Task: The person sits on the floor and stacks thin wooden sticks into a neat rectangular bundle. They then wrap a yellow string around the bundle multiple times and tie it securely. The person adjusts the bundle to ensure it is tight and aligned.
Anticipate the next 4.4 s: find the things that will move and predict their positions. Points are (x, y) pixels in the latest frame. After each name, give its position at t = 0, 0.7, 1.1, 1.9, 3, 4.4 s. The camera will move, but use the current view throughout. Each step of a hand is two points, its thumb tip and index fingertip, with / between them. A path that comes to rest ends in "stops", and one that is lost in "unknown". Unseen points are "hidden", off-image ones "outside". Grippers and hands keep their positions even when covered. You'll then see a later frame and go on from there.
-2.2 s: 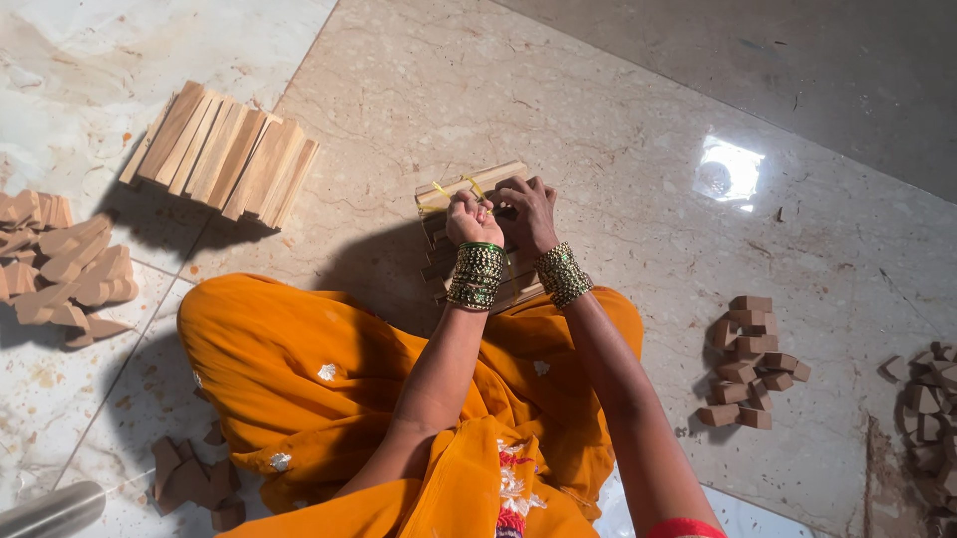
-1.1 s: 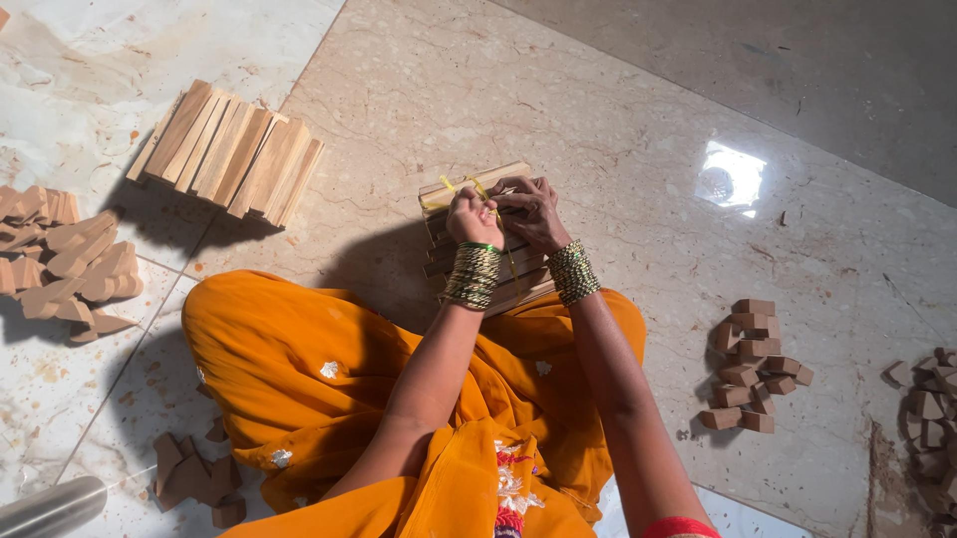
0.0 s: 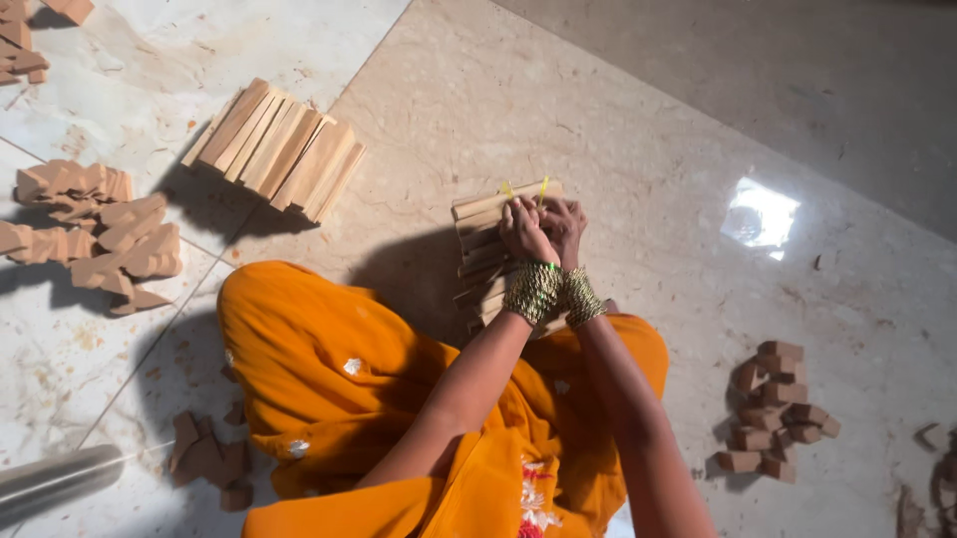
yellow string: (526, 193) (516, 218) (517, 218) (540, 223) (532, 221) (540, 214)
left hand: (513, 196)/(528, 202) (496, 208)/(511, 214) (501, 207)/(514, 216) (533, 189)/(542, 205) (563, 247)/(558, 245) (545, 213)/(557, 233)
right hand: (522, 214)/(522, 199) (539, 237)/(535, 239) (583, 290)/(564, 303) (553, 172)/(539, 183) (536, 185)/(529, 196) (431, 306)/(422, 282)

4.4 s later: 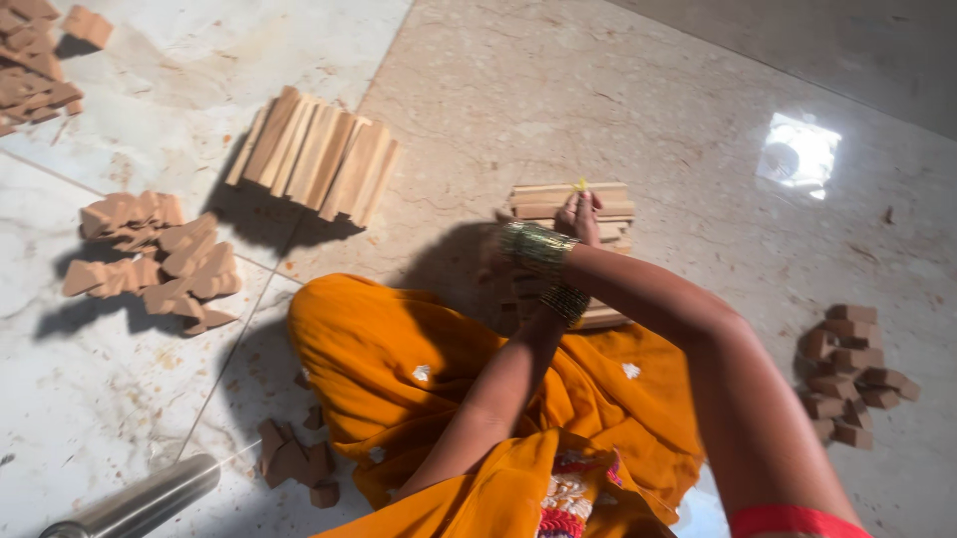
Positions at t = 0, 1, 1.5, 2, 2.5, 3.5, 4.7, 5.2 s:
yellow string: (582, 190) (618, 212) (617, 214) (594, 225) (573, 235) (565, 230) (572, 235) (575, 230)
handful of wooden sticks: hidden (366, 181) (373, 187) (492, 103) (658, 243) (607, 234) hidden hidden
left hand: (587, 188)/(601, 207) (617, 231)/(631, 246) (607, 231)/(622, 243) (598, 216)/(612, 223) (551, 190)/(553, 195) (544, 183)/(558, 194) stops
right hand: (477, 293)/(464, 269) (356, 186)/(327, 167) (365, 186)/(348, 174) (478, 104)/(480, 88) (650, 237)/(656, 217) (578, 237)/(573, 201) (609, 248)/(601, 217) (600, 225)/(587, 223)

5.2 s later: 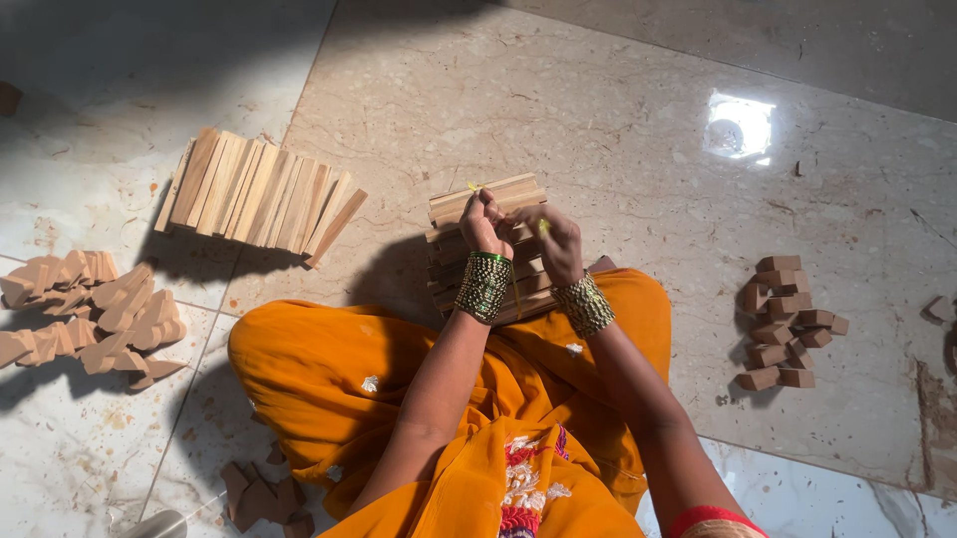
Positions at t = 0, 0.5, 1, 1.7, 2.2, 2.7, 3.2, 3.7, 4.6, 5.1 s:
yellow string: (511, 227) (505, 209) (505, 226) (497, 211) (503, 225) (500, 222) (489, 245) (513, 278) (491, 218) (496, 228)
left hand: (474, 189)/(487, 196) (505, 217)/(508, 227) (509, 254)/(508, 258) (503, 229)/(508, 235) (503, 237)/(508, 255) (522, 262)/(523, 261) (532, 248)/(529, 244) (524, 224)/(521, 222) (485, 193)/(503, 192) (489, 186)/(507, 184)
right hand: (530, 219)/(518, 218) (520, 157)/(512, 161) (493, 165)/(482, 167) (480, 158)/(476, 166) (496, 172)/(491, 178) (459, 191)/(455, 202) (463, 239)/(459, 244) (462, 210)/(463, 219) (490, 223)/(495, 207) (497, 227)/(496, 223)

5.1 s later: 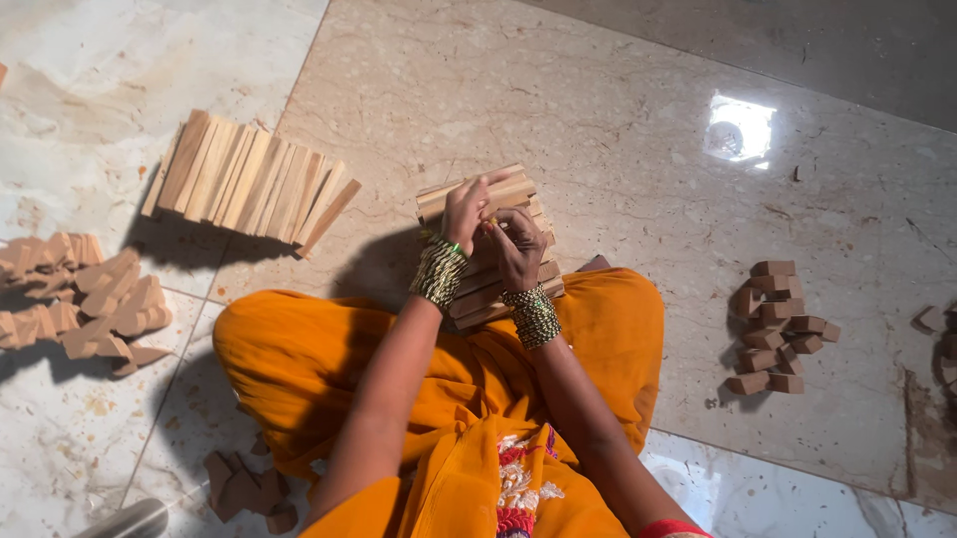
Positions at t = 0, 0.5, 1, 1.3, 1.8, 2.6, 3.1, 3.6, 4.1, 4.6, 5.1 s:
yellow string: (490, 223) (483, 228) (479, 225) (482, 229) (478, 232) (480, 243) (476, 229) (481, 236) (478, 237) (485, 226) (501, 277)
left hand: (485, 179)/(503, 178) (483, 163)/(491, 167) (465, 212)/(465, 205) (476, 212)/(476, 213) (472, 213)/(475, 207) (458, 219)/(452, 227) (469, 219)/(457, 219) (475, 220)/(465, 225) (487, 226)/(486, 230) (479, 217)/(485, 218) (504, 257)/(486, 262)
right hand: (492, 221)/(491, 218) (489, 239)/(486, 230) (496, 235)/(493, 231) (495, 237)/(491, 230) (494, 248)/(491, 244) (493, 249)/(489, 246) (492, 248)/(487, 244) (497, 258)/(491, 253) (495, 258)/(492, 257) (505, 231)/(504, 229) (518, 284)/(517, 277)

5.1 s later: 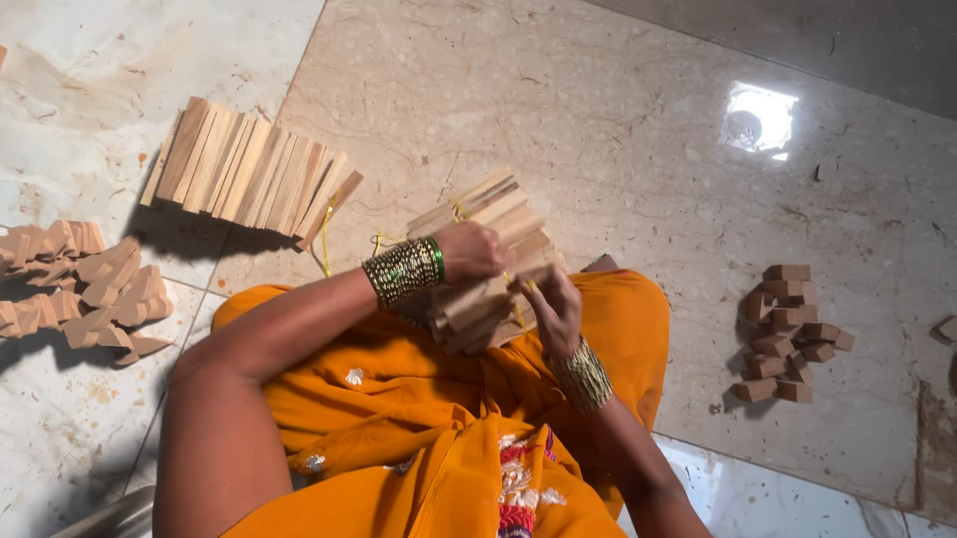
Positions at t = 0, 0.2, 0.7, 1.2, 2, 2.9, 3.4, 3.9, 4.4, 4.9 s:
large bundle of wooden sticks: (489, 262) (485, 264) (482, 260) (481, 260) (476, 255) stops
yellow string: (505, 273) (510, 278) (493, 261) (492, 255) (490, 232) (486, 228) (483, 222) (470, 216) (467, 220) (466, 225)
left hand: (509, 252)/(491, 256) (501, 254)/(496, 251) (487, 247)/(480, 237) (490, 250)/(487, 257) (491, 245)/(488, 241) (485, 230)/(487, 227) (486, 229)/(487, 230) (481, 231)/(478, 233) (474, 234)/(468, 234) (469, 236)/(463, 236)
right hand: (523, 282)/(522, 275) (534, 282)/(535, 277) (517, 277)/(518, 278) (511, 276)/(517, 268) (509, 232)/(521, 234) (508, 231)/(518, 230) (510, 214)/(518, 213) (481, 222)/(486, 211) (488, 241)/(495, 237) (476, 242)/(485, 235)

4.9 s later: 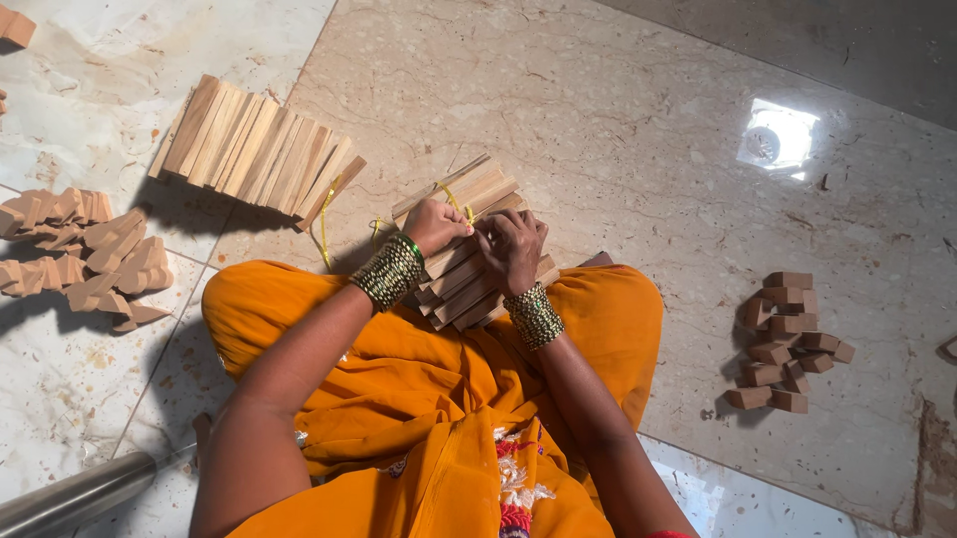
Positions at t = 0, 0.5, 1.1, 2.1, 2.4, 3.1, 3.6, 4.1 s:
yellow string: (468, 217) (464, 215) (468, 215) (474, 225) (476, 226) (475, 236) (475, 248) (480, 248)
left hand: (471, 229)/(465, 228) (468, 223)/(467, 226) (475, 219)/(476, 221) (472, 224)/(467, 223) (450, 206)/(459, 205) (389, 219)/(398, 202) (423, 268)/(448, 261) (415, 274)/(430, 269)
right hand: (477, 233)/(485, 226) (477, 231)/(479, 228) (482, 232)/(487, 223) (483, 256)/(485, 230) (503, 241)/(512, 230) (514, 295)/(569, 262) (538, 211)/(525, 222) (536, 204)/(530, 202)

